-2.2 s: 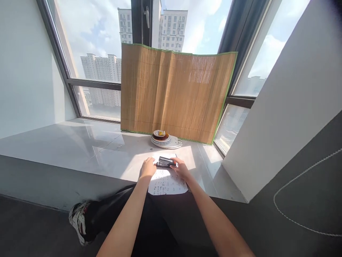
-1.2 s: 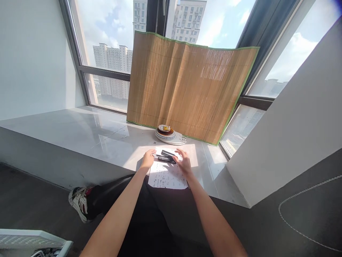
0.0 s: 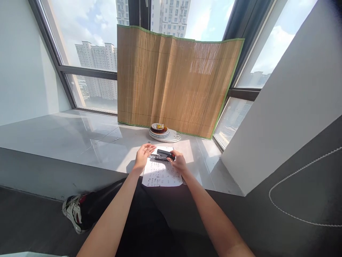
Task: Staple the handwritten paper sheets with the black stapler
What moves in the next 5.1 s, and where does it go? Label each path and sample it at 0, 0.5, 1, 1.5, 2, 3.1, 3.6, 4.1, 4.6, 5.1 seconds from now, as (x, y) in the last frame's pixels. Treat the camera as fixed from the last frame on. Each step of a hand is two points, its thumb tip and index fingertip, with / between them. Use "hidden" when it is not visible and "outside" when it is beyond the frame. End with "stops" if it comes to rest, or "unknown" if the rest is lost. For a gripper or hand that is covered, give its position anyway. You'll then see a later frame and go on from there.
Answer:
small strip of staples: (149, 142) (149, 142) (149, 142) (149, 142) (148, 141) (151, 153) stops
left hand: (151, 146)/(151, 146) (166, 166)/(165, 156) (153, 148)/(153, 153) (141, 147)/(141, 154) (150, 143)/(150, 141) (151, 153)/(152, 153) stops
right hand: (168, 157)/(168, 153) (164, 162)/(158, 160) (182, 147)/(178, 144) (187, 148)/(186, 146) (187, 154)/(186, 156) (166, 159)/(165, 154) stops

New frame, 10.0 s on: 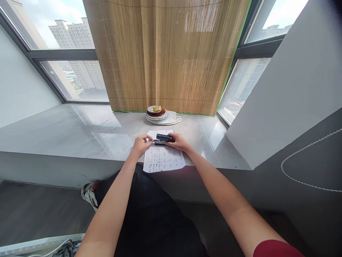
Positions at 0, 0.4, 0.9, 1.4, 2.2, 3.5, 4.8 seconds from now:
black stapler: (165, 139) (165, 139) (165, 139) (165, 140) (185, 139) (177, 129) (176, 130)
left hand: (151, 141)/(153, 141) (152, 142)/(153, 141) (152, 142)/(153, 137) (158, 143)/(158, 136) (179, 145)/(176, 138) (181, 148)/(177, 138) (182, 148)/(179, 139)
right hand: (166, 143)/(166, 140) (166, 143)/(166, 140) (166, 143)/(166, 140) (165, 142)/(166, 140) (185, 142)/(182, 137) (177, 129)/(173, 125) (178, 130)/(172, 127)

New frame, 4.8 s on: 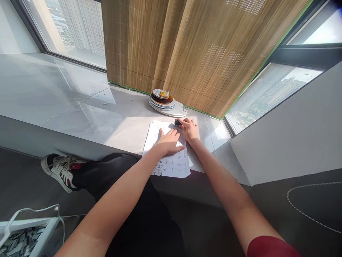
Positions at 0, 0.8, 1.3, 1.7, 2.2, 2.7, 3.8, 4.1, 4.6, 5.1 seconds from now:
black stapler: (180, 124) (193, 118) (181, 130) (143, 126) stops
handwritten paper sheets: (167, 151) (167, 151) (176, 149) (186, 152) (157, 150) (131, 144) (131, 140) stops
left hand: (184, 146)/(182, 136) (177, 136)/(177, 133) (152, 125)/(158, 126) (155, 124)/(159, 127) (183, 150)/(182, 156) (176, 146)/(177, 153) (157, 139)/(160, 147) stops
right hand: (182, 125)/(176, 120) (192, 123)/(193, 121) (178, 136)/(180, 132) (194, 122)/(193, 122) (165, 123)/(165, 123) (143, 116)/(141, 117) (167, 111)/(168, 113) (168, 108)/(167, 111) (167, 107)/(167, 108) (151, 111)/(152, 111)

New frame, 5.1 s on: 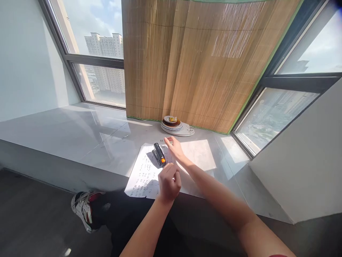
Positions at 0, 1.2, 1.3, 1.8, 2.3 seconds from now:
black stapler: (159, 155) (171, 148) (171, 151) (171, 152) (170, 150)
handwritten paper sheets: (150, 171) (169, 165) stops
left hand: (174, 170)/(178, 178) (163, 154)/(162, 150) (164, 155)/(162, 149) (152, 150)/(152, 146) (139, 147)/(141, 139)
right hand: (165, 141)/(165, 140) (173, 152)/(171, 151) (174, 152)/(172, 149) (181, 151)/(175, 147) (170, 153)/(167, 148)

